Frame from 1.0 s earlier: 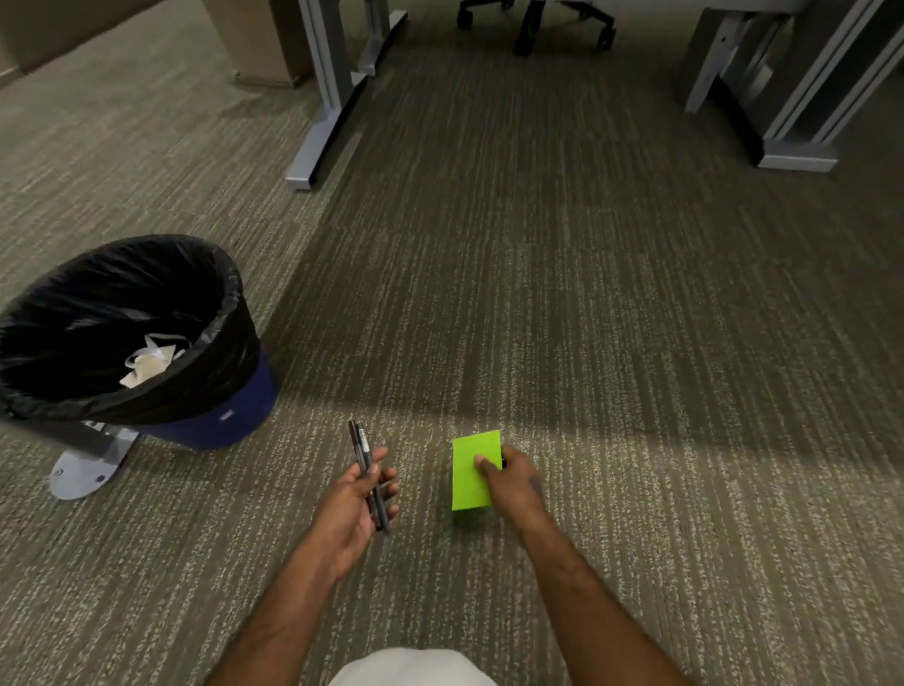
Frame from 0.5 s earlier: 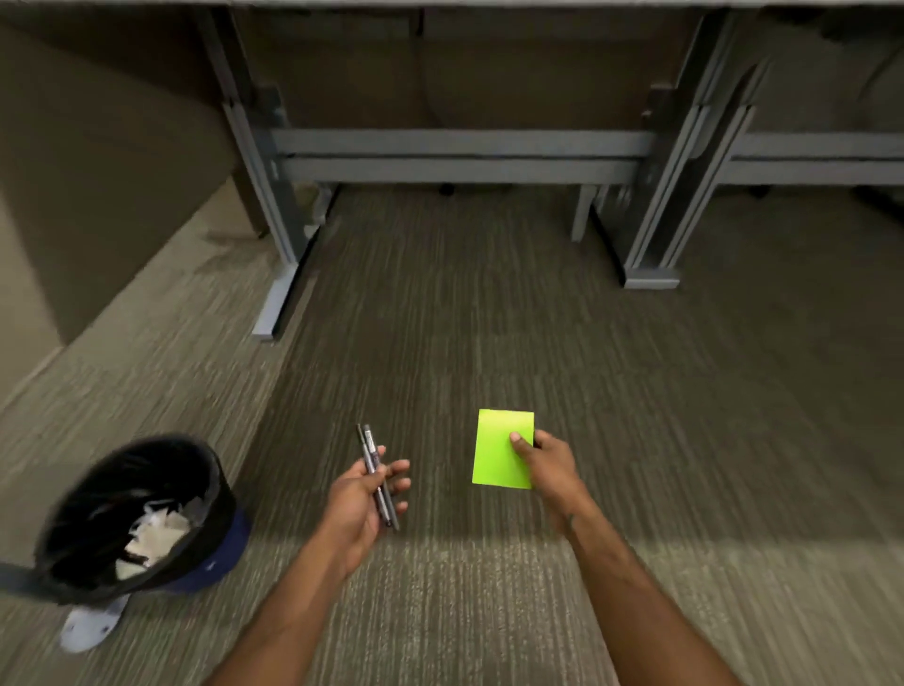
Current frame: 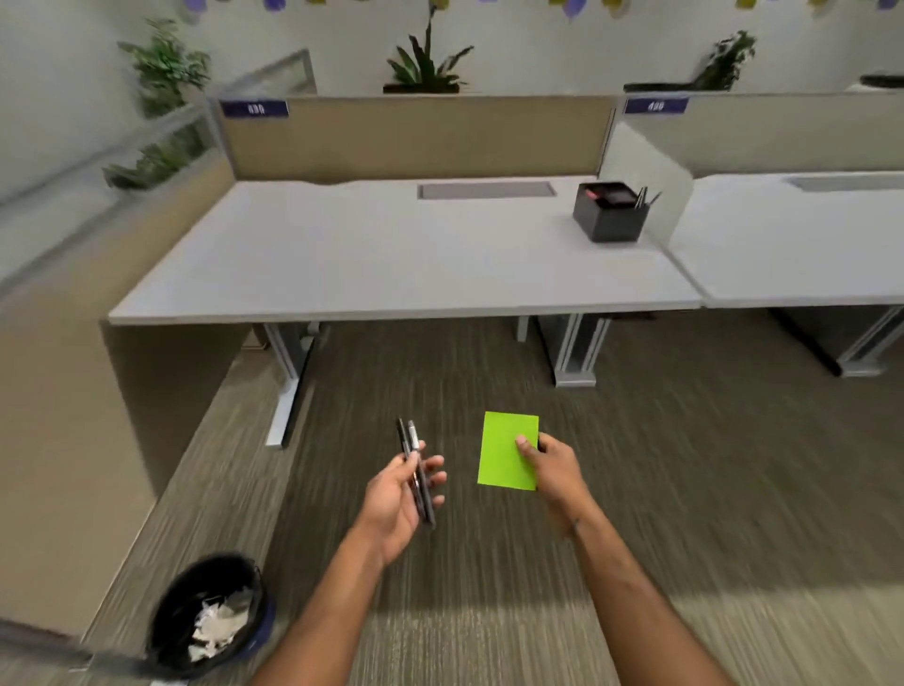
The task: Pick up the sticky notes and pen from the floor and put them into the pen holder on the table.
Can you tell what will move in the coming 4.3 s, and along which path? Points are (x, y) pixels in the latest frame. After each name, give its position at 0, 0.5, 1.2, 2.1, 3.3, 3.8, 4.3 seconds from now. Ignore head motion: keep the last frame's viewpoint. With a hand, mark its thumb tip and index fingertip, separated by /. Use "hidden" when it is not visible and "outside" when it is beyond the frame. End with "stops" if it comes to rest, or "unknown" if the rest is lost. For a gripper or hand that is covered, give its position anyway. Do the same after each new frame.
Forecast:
lime green sticky notes: (508, 451) (586, 340) (593, 235) (636, 145) (599, 170) (593, 179) hidden
bunch of dark pens: (417, 471) (480, 354) (510, 231) (564, 181) (557, 172) (573, 166) (622, 142)
left hand: (415, 459)/(427, 448) (471, 336)/(490, 330) (507, 216)/(521, 217) (558, 169)/(569, 170) (553, 161)/(562, 163) (572, 158)/(578, 157) (621, 135)/(625, 137)
right hand: (517, 445)/(512, 446) (590, 331)/(580, 332) (599, 230)/(593, 232) (641, 143)/(638, 146) (605, 164)/(604, 171) (606, 157)/(609, 171) (634, 121)/(633, 122)

